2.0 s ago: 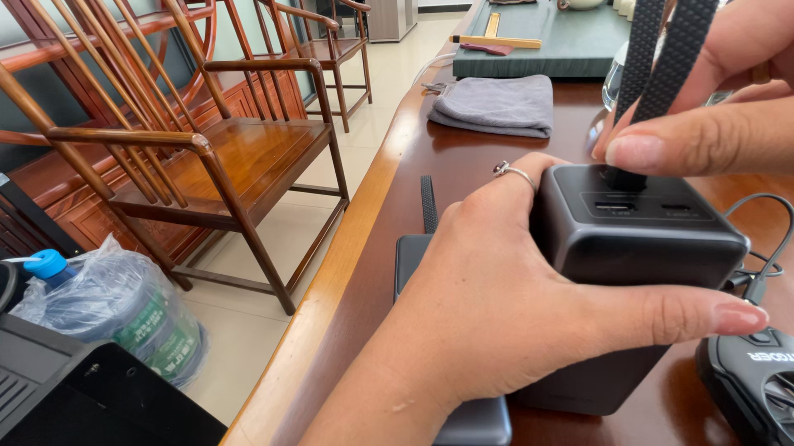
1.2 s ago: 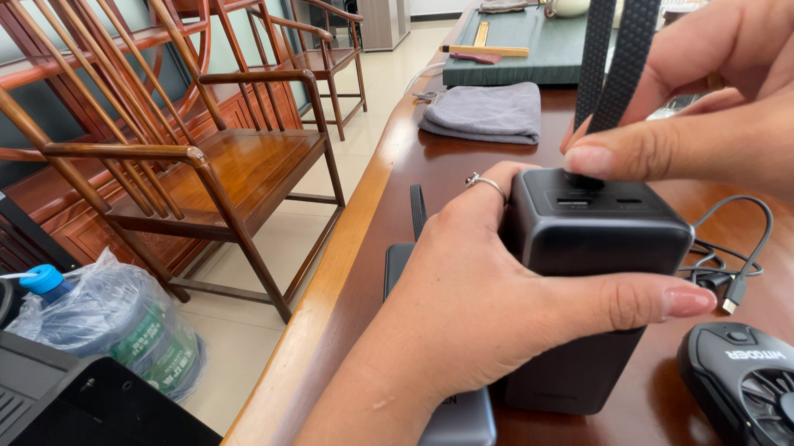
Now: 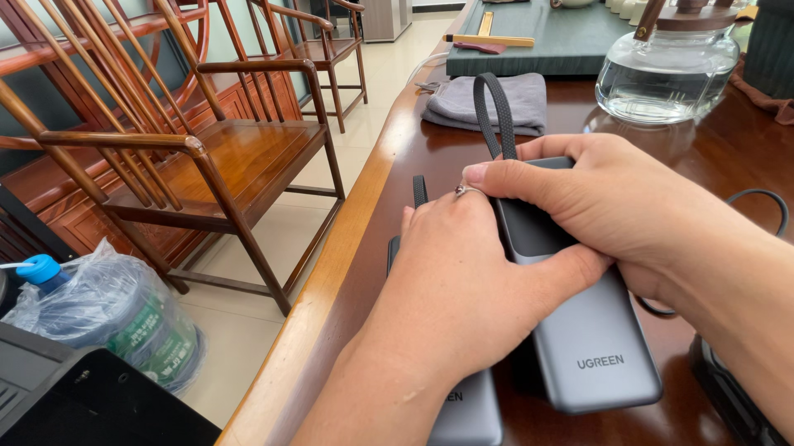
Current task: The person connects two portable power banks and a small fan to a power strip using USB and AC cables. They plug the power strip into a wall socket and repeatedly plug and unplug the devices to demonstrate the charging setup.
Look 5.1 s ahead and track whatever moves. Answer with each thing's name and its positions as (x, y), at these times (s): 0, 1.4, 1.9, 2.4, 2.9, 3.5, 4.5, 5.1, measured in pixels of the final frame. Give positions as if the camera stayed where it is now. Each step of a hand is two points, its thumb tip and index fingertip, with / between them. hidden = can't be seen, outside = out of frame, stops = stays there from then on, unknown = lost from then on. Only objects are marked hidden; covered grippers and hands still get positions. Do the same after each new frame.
large gray UGREEN power bank: (577, 285) (589, 328) (587, 357) stops
small black fan: (732, 394) (732, 394) (732, 394) (732, 394) (704, 308) (694, 286) (702, 288) (707, 293)
black USB cable: (759, 204) (759, 204) (759, 204) outside outside outside outside hidden
left hand: (590, 271)/(522, 249) (584, 300)/(475, 235) (609, 251)/(558, 213) outside/(649, 342) outside/(727, 274) (792, 271)/(754, 233) (758, 269)/(727, 238) (742, 272)/(710, 251)
right hand: (480, 177)/(486, 191) (488, 200)/(511, 244) (776, 206)/outside (689, 282)/(722, 305) (763, 220)/(719, 225) (768, 185)/(731, 175) (739, 214)/(720, 199) (727, 218)/(705, 203)

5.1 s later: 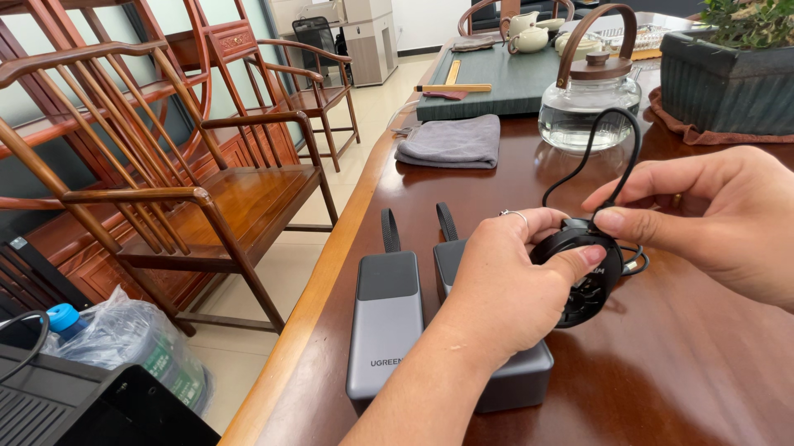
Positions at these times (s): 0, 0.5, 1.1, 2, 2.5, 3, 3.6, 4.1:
small black fan: (578, 273) (591, 281) (764, 283) (740, 322) (712, 326) stops
black USB cable: (593, 161) (590, 153) (632, 243) (601, 242) (588, 238) (597, 239) (616, 198) (645, 167)
left hand: (601, 256)/(590, 244) (632, 270)/(595, 217) (545, 319)/(537, 309) (541, 217)/(525, 218) (518, 183)/(503, 199) (526, 168)/(507, 185) (554, 194)/(577, 201) (549, 192)/(551, 235)
right hand: (610, 219)/(599, 209) (599, 211)/(579, 209) (696, 204)/(700, 228) (660, 252)/(675, 270) (655, 247)/(689, 248) (608, 201)/(596, 220) (664, 147)/(629, 169) (709, 113)/(662, 131)

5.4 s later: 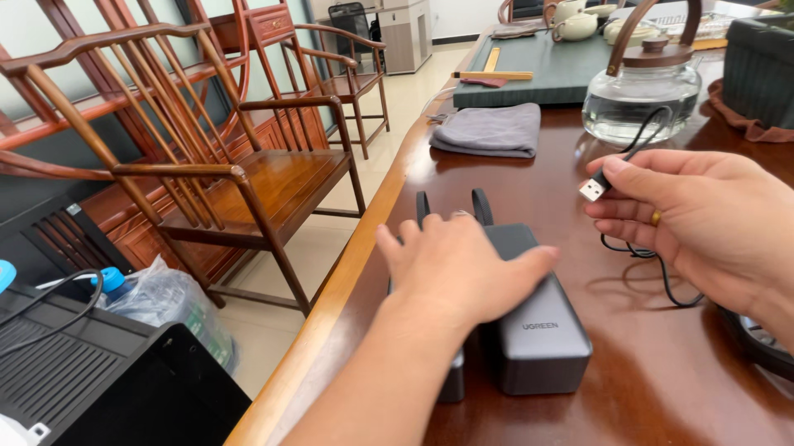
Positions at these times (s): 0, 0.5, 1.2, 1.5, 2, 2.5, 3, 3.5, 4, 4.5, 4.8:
large gray UGREEN power bank: (531, 307) (536, 308) (550, 292) (546, 294) (553, 293) (549, 295) (544, 288) (529, 308) (531, 313) stops
black USB cable: (645, 204) (650, 232) (626, 226) (620, 229) (616, 251) (626, 275) (619, 240) stops
left hand: (552, 261)/(459, 238) (575, 273)/(475, 248) (622, 270)/(509, 188) (619, 276)/(525, 197) (624, 279)/(545, 211) (627, 279)/(545, 195) (610, 266)/(542, 220) (546, 228)/(476, 236) (511, 230)/(480, 243) (505, 237)/(483, 259) (510, 243)/(486, 262)
right hand: (614, 164)/(588, 179) (548, 202)/(528, 211) (581, 124)/(556, 151) (567, 138)/(556, 159) (531, 150)/(538, 167) (520, 157)/(530, 186) (555, 159)/(587, 98) (564, 256)/(531, 236) (539, 269)/(520, 244) (535, 265)/(512, 239) (538, 267)/(525, 241)

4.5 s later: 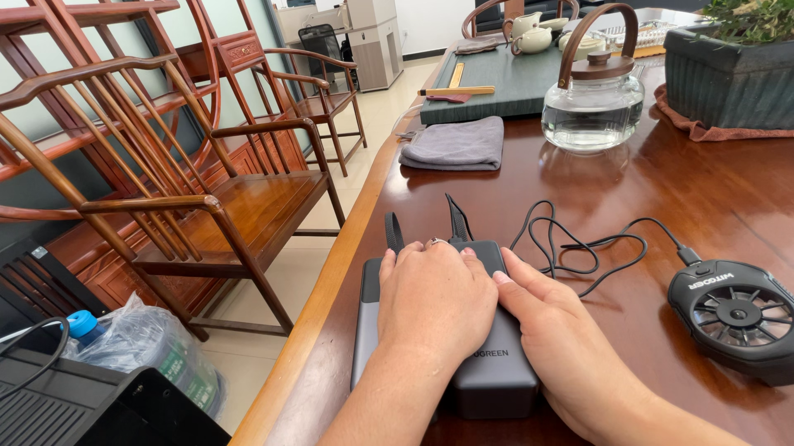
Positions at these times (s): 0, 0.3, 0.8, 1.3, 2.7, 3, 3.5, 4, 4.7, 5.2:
large gray UGREEN power bank: (494, 327) (495, 327) (496, 325) (498, 325) (455, 293) (455, 293) hidden hidden hidden hidden
left hand: (467, 250)/(451, 272) (472, 256)/(453, 275) (472, 258)/(454, 274) (466, 249)/(447, 232) (406, 334)/(394, 352) (368, 362)/(358, 389) outside outside outside outside
right hand: (498, 276)/(477, 251) (502, 277)/(492, 252) (500, 278)/(487, 254) (500, 281)/(493, 255) (448, 354)/(485, 372) (417, 370)/(454, 383) (291, 433)/(337, 429) outside outside outside

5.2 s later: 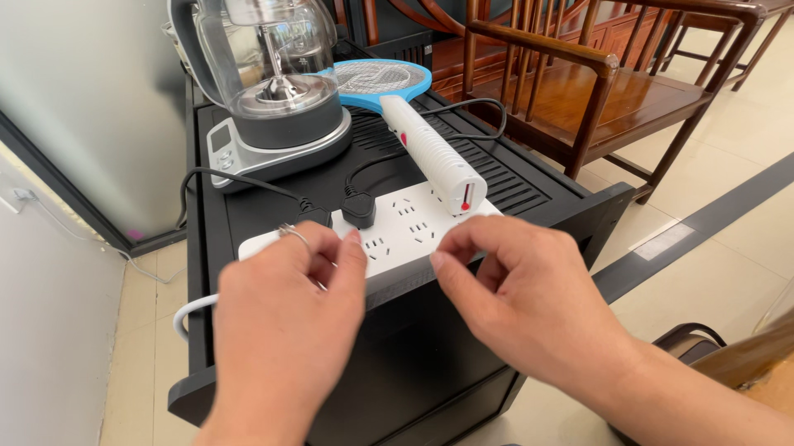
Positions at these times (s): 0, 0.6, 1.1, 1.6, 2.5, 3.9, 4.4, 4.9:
blue and white electric fly swatter: (399, 116) (399, 116) (412, 115) (419, 107) (432, 115) stops
black power plug with cord: (359, 208) (359, 208) (359, 208) (359, 208) (359, 208) (338, 179) (339, 190) (327, 198)
left hand: (359, 236)/(342, 253) (356, 241)/(322, 273) (369, 248)/(328, 282) (362, 250)/(324, 283) (356, 234)/(322, 251) (351, 190)/(314, 170) (354, 203)/(320, 176) (349, 223)/(284, 203)
right hand: (439, 261)/(444, 258) (446, 204)/(497, 156) (452, 207)/(498, 201) (472, 170)/(502, 133) (508, 146)/(535, 121) (409, 237)/(412, 232) stops

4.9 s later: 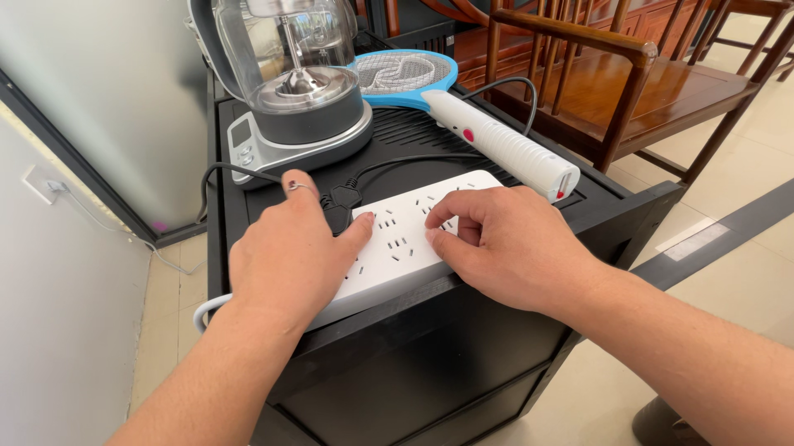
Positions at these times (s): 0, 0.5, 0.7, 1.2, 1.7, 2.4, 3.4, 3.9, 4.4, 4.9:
black power plug with cord: (335, 218) (317, 196) (298, 179) (307, 203) (310, 211) stops
left hand: (366, 223)/(299, 201) (340, 185)/(300, 185) (321, 176)/(277, 162) (314, 211)/(293, 207) (313, 237)/(307, 222) (309, 248)/(302, 217) (405, 242)/(400, 229) (409, 245)/(406, 231) (652, 290)/(633, 288) outside
right hand: (431, 238)/(432, 231) (435, 239)/(434, 231) (436, 240)/(433, 229) (435, 240)/(432, 232) (433, 239)/(432, 231) (436, 237)/(434, 230) (456, 242)/(453, 237) (485, 290)/(478, 275) (678, 314)/(715, 329) outside

